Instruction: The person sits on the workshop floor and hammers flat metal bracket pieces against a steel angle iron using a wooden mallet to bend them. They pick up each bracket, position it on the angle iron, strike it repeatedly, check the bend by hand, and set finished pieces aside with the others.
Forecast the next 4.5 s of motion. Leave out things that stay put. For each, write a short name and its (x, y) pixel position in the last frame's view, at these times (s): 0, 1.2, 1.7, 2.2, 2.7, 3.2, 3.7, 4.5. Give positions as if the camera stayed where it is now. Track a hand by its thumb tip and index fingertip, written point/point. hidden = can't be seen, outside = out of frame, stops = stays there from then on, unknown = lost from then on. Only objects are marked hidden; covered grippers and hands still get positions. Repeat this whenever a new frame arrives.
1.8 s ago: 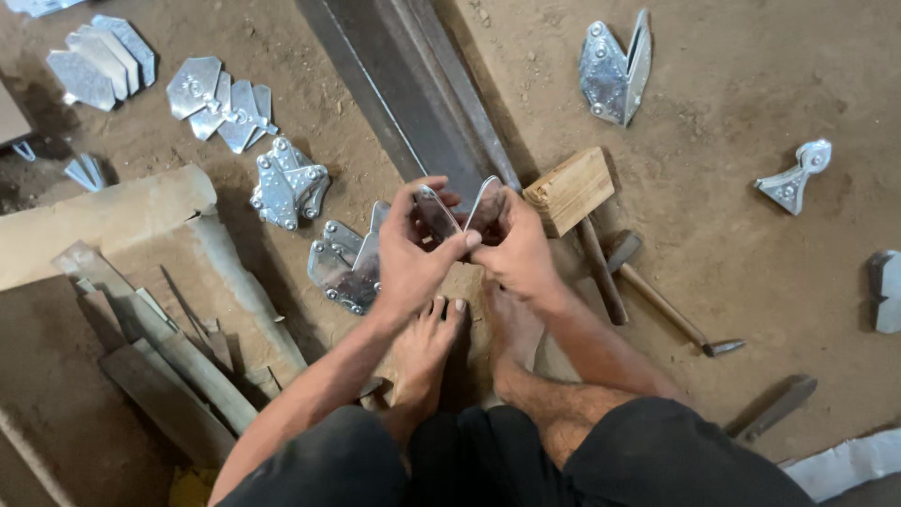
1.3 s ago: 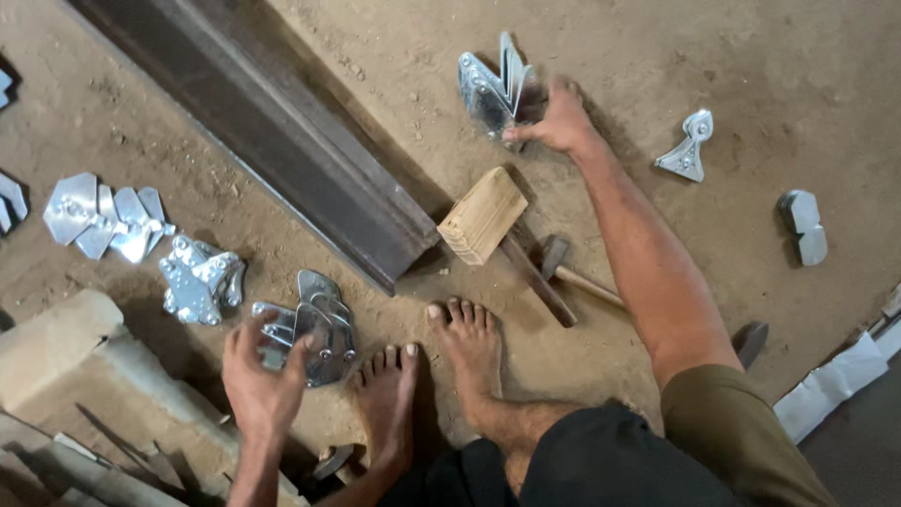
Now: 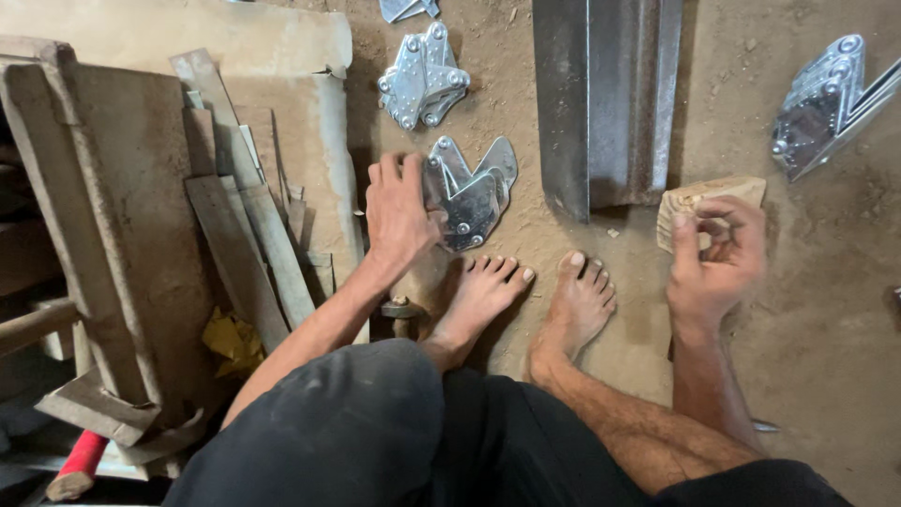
wooden mallet: (707, 208) (709, 229) (713, 151) (743, 124) outside outside outside (803, 93)
V-shaped metal bracket: (465, 206) (582, 84) (588, 75) (595, 70) stops
left hand: (437, 215)/(418, 161) (556, 87)/(553, 51) (562, 78)/(563, 34) (564, 76)/(564, 28) (567, 73)/(568, 26) (569, 75)/(569, 31) (573, 73)/(573, 33) (568, 76)/(567, 25)
right hand: (678, 221)/(704, 216) (677, 300)/(721, 287) (691, 293)/(702, 297) (690, 262)/(707, 270) (747, 283)/(740, 279) (765, 299)/(764, 290) (738, 279)/(758, 262) (705, 258)/(718, 253)

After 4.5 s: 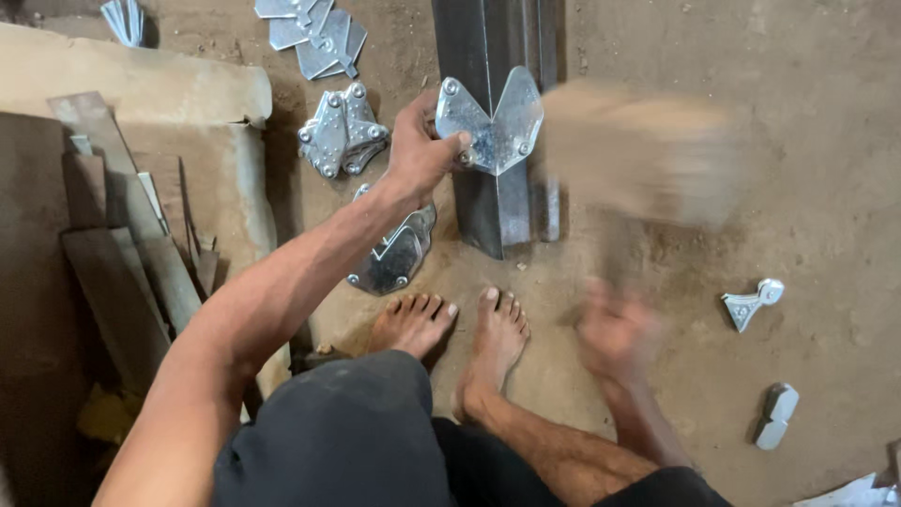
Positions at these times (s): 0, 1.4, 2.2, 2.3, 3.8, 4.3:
wooden mallet: (636, 158) (662, 136) (715, 112) hidden (741, 184) (631, 213)
V-shaped metal bracket: (490, 132) (476, 140) (476, 138) (475, 138) (484, 133) (488, 168)
left hand: (467, 137)/(464, 96) (472, 152)/(455, 117) (478, 149)/(462, 113) (479, 149)/(464, 113) (487, 153)/(485, 99) (498, 157)/(476, 106)
right hand: (588, 285)/(597, 279) (595, 255)/(576, 271) (613, 267)/(609, 275) (720, 322)/(684, 310) (629, 290)/(614, 302) (589, 314)/(579, 325)

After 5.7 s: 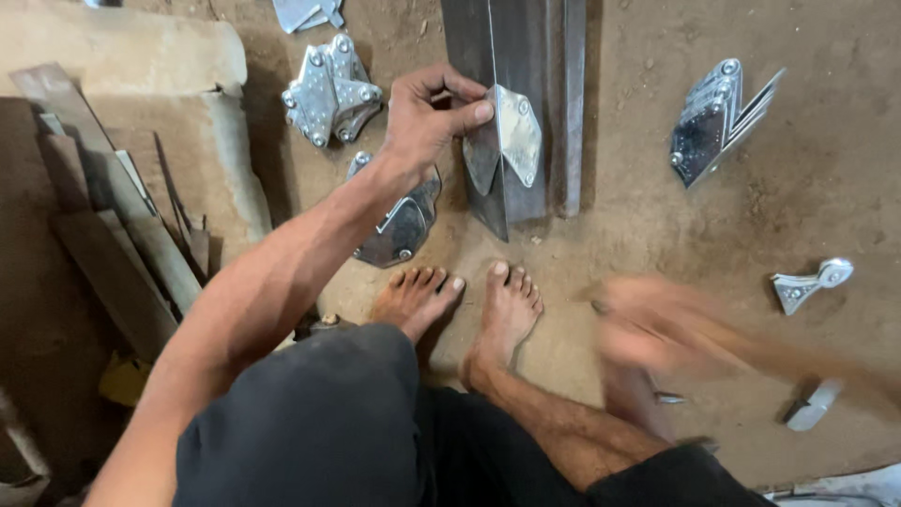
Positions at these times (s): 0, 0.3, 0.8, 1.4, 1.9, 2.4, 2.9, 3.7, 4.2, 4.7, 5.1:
wooden mallet: (866, 387) (864, 352) (689, 91) (728, 186) (667, 156) (802, 117) (697, 123) (720, 85) (693, 229) (604, 242) (604, 242)
V-shaped metal bracket: (501, 138) (502, 137) (501, 133) (509, 150) (485, 108) (489, 105) (491, 105) (493, 106) (488, 110) (484, 262) (505, 256)
left hand: (488, 110)/(478, 99) (486, 110)/(478, 97) (493, 107)/(484, 96) (521, 152)/(559, 121) (487, 128)/(475, 94) (496, 120)/(476, 65) (494, 127)/(470, 70) (488, 133)/(464, 79) (492, 138)/(473, 84) (475, 281)/(479, 234) (497, 286)/(499, 203)
right hand: (669, 304)/(638, 291) (684, 295)/(648, 285) (630, 250)/(619, 268) (630, 301)/(616, 314) (595, 284)/(588, 302) (654, 301)/(635, 282) (646, 285)/(630, 282) (640, 271)/(626, 284) (614, 296)/(628, 311) (484, 306)/(499, 249) (475, 279)/(494, 248)

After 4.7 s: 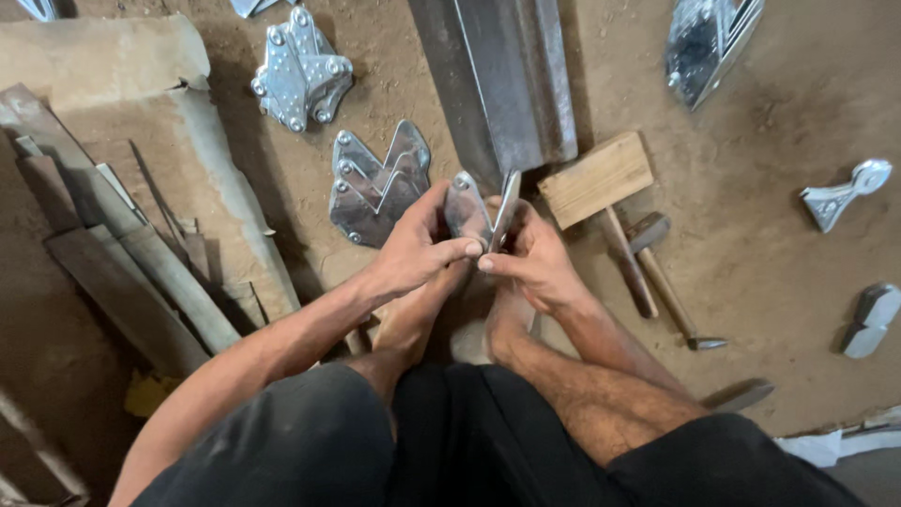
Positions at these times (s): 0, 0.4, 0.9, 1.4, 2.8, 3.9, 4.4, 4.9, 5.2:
wooden mallet: (597, 184) (597, 184) (597, 184) (597, 184) (597, 184) (597, 184) (600, 183) (666, 118) (841, 147)
V-shaped metal bracket: (481, 217) (513, 197) (540, 168) (543, 171) (709, 16) stops
V-shaped metal bracket: (379, 200) (379, 200) (379, 200) (379, 200) (381, 189) (524, 141) (461, 35) stops
left hand: (479, 245)/(476, 197) (500, 242)/(488, 155) (512, 194)/(476, 133) (484, 222)/(456, 130) (370, 206)/(331, 167) (488, 161)/(482, 117) (444, 62)/(429, 15) (445, 56)/(431, 1) (447, 51)/(434, 2)
right hand: (494, 270)/(500, 210) (478, 243)/(494, 208) (496, 190)/(511, 161) (521, 201)/(533, 169) (637, 136)/(682, 108) (559, 167)/(544, 168) (608, 237)/(643, 220) (624, 243)/(632, 245) (664, 261)/(655, 251)

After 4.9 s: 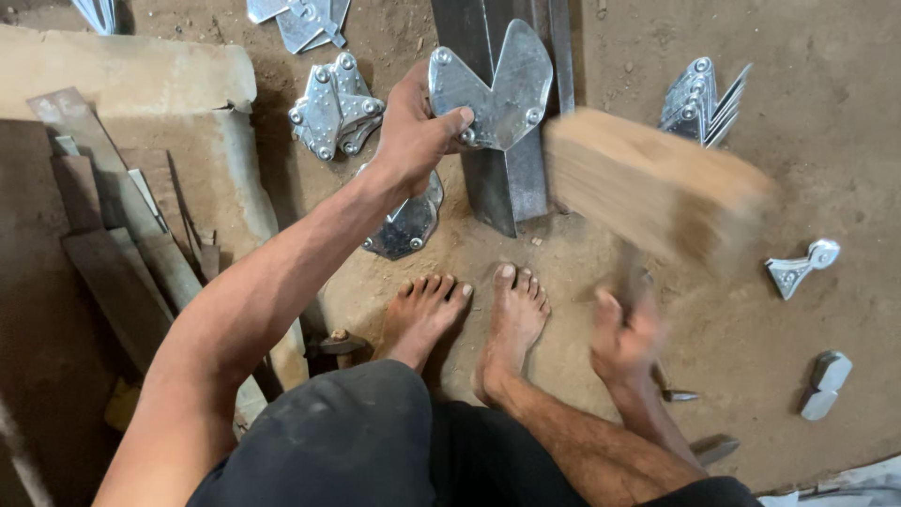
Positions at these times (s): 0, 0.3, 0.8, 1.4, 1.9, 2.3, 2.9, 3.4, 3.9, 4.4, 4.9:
wooden mallet: (655, 190) (801, 234) (658, 139) (634, 161) (765, 113) (606, 72) outside (690, 112) outside (654, 82) outside
left hand: (468, 113)/(460, 67) (470, 110)/(462, 67) (473, 106)/(469, 64) (476, 108)/(470, 57) (479, 105)/(473, 58) (479, 104)/(473, 63) (480, 99)/(473, 54) (477, 100)/(474, 62) (482, 101)/(477, 56) (481, 96)/(475, 58) (492, 107)/(471, 80)
right hand: (612, 296)/(618, 298) (650, 315)/(642, 305) (613, 270)/(622, 285) (602, 271)/(617, 275) (644, 270)/(638, 270) (611, 247)/(628, 249) (628, 275)/(640, 260) (620, 273)/(627, 268) (628, 282)/(629, 278) (619, 248)/(628, 261) (678, 287)/(653, 274)

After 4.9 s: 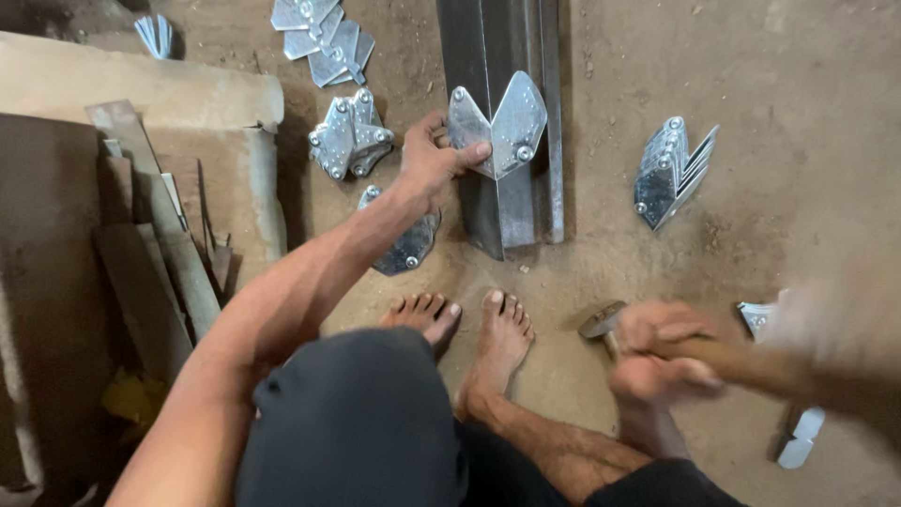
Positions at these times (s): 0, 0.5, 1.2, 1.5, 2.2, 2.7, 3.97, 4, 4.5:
wooden mallet: (852, 359) (599, 139) (638, 121) (622, 162) (762, 249) (636, 224) hidden hidden (594, 280)
V-shaped metal bracket: (497, 134) (484, 140) (486, 143) (486, 142) (487, 152) (493, 164) (491, 172) (493, 174) (504, 175)
left hand: (488, 149)/(472, 125) (480, 152)/(468, 125) (481, 157)/(472, 125) (485, 158)/(475, 128) (482, 183)/(504, 137) (500, 159)/(476, 127) (484, 148)/(477, 142) (484, 149)/(476, 143) (502, 159)/(476, 105)
right hand: (642, 316)/(621, 304) (594, 255)/(578, 267) (616, 271)/(610, 271) (604, 277)/(602, 273) (611, 263)/(613, 244) (591, 300)/(587, 303) (656, 283)/(644, 282) (682, 302)/(664, 295) (586, 320)/(608, 310)

